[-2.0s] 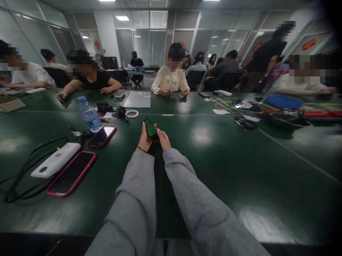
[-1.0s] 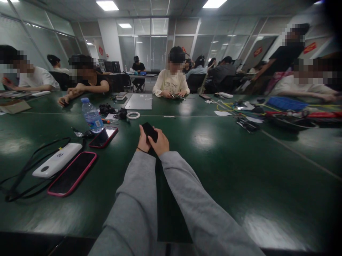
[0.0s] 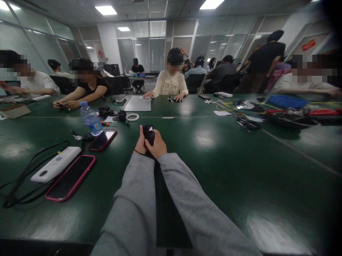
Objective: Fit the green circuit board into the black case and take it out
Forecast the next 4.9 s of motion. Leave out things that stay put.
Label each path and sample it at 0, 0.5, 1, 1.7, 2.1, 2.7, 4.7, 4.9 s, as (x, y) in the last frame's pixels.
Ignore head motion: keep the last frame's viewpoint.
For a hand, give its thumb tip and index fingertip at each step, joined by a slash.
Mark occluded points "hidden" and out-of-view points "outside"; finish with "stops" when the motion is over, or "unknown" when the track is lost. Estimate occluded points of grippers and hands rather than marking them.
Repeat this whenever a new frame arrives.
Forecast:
black case: (149, 134) (155, 128) (155, 132) (160, 134) (160, 134) (166, 128) (250, 133) (250, 133)
left hand: (142, 126)/(153, 131) (136, 128)/(148, 127) (140, 128)/(150, 129) (139, 127)/(151, 128) (136, 130)/(146, 127) (140, 127)/(148, 125) (140, 129)/(149, 128) (140, 128)/(150, 129)
right hand: (147, 140)/(152, 130) (154, 134)/(161, 124) (157, 136)/(160, 127) (163, 133)/(165, 133) (164, 131)/(167, 132) (169, 139)/(172, 132) unknown

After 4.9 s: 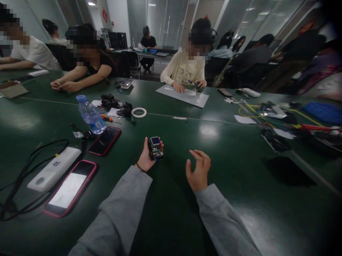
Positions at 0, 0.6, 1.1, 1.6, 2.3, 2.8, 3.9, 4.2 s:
green circuit board: (156, 147) (159, 148) (162, 149) (163, 149) (169, 152) (174, 151) (176, 153) (176, 156)
left hand: (148, 138)/(159, 138) (152, 138)/(165, 143) (155, 139)/(169, 144) (157, 139)/(169, 144) (163, 142)/(169, 143) (167, 145)/(170, 142) (170, 149)/(170, 140) (173, 152)/(174, 142)
right hand: (191, 161)/(192, 151) (162, 168)/(158, 156) (164, 167)/(160, 155) (163, 166)/(158, 156) (167, 160)/(170, 151) (175, 157)/(178, 151) (185, 152)/(176, 150) (177, 155)/(176, 151)

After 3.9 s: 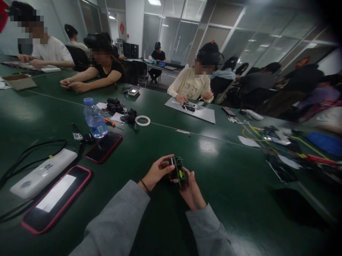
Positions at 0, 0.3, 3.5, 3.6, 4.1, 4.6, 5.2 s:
green circuit board: (179, 172) (180, 176) (255, 178) (228, 167) (171, 153) (174, 154) (174, 173)
black case: (298, 208) (298, 208) (253, 180) (226, 169) (172, 156) (174, 156) (174, 172)
left hand: (174, 167)/(174, 156) (177, 170)/(178, 159) (165, 155)/(170, 154) (167, 156)/(171, 154) (157, 147)/(160, 144) (161, 148)/(162, 144) (168, 163)/(171, 152)
right hand: (189, 172)/(179, 168) (181, 175)/(179, 169) (236, 176)/(250, 172) (222, 170)/(232, 164) (183, 165)/(185, 156) (186, 164)/(186, 156) (190, 163)/(190, 156)

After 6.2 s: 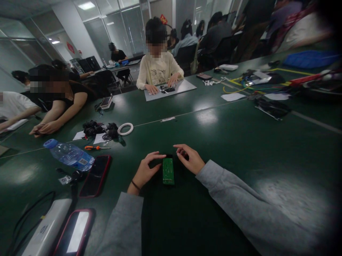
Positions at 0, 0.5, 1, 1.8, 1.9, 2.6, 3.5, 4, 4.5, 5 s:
green circuit board: (168, 171) (174, 162) (167, 151) (169, 151) (169, 151) (168, 149) hidden hidden hidden hidden
black case: (168, 169) (174, 161) (166, 152) (170, 157) (170, 157) (167, 155) (171, 153) (161, 155) stops
left hand: (161, 164)/(165, 156) (162, 161)/(166, 156) (158, 160)/(160, 152) (159, 163)/(161, 152) (158, 163)/(160, 152) (162, 162)/(160, 153) (170, 162)/(165, 155) (160, 158)/(154, 150) stops
right hand: (179, 154)/(174, 147) (180, 154)/(172, 146) (180, 150)/(177, 143) (176, 160)/(175, 150) (175, 160)/(175, 150) (178, 155)/(175, 146) (176, 151)/(172, 146) (166, 152)/(165, 146) (163, 158)/(164, 145) (164, 158)/(164, 146)

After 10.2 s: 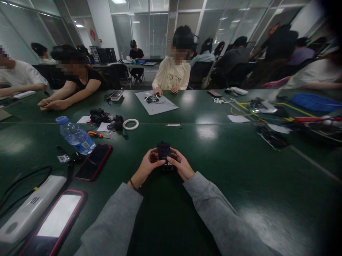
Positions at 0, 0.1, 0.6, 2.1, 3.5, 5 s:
left hand: (164, 161)/(160, 149) (164, 161)/(160, 149) (163, 160)/(160, 149) (161, 157)/(159, 149) (158, 154)/(156, 151) (154, 151)/(157, 149)
right hand: (169, 158)/(168, 148) (168, 158)/(168, 148) (167, 157)/(168, 148) (165, 159)/(167, 149) (159, 168)/(167, 147) (162, 161)/(167, 152)

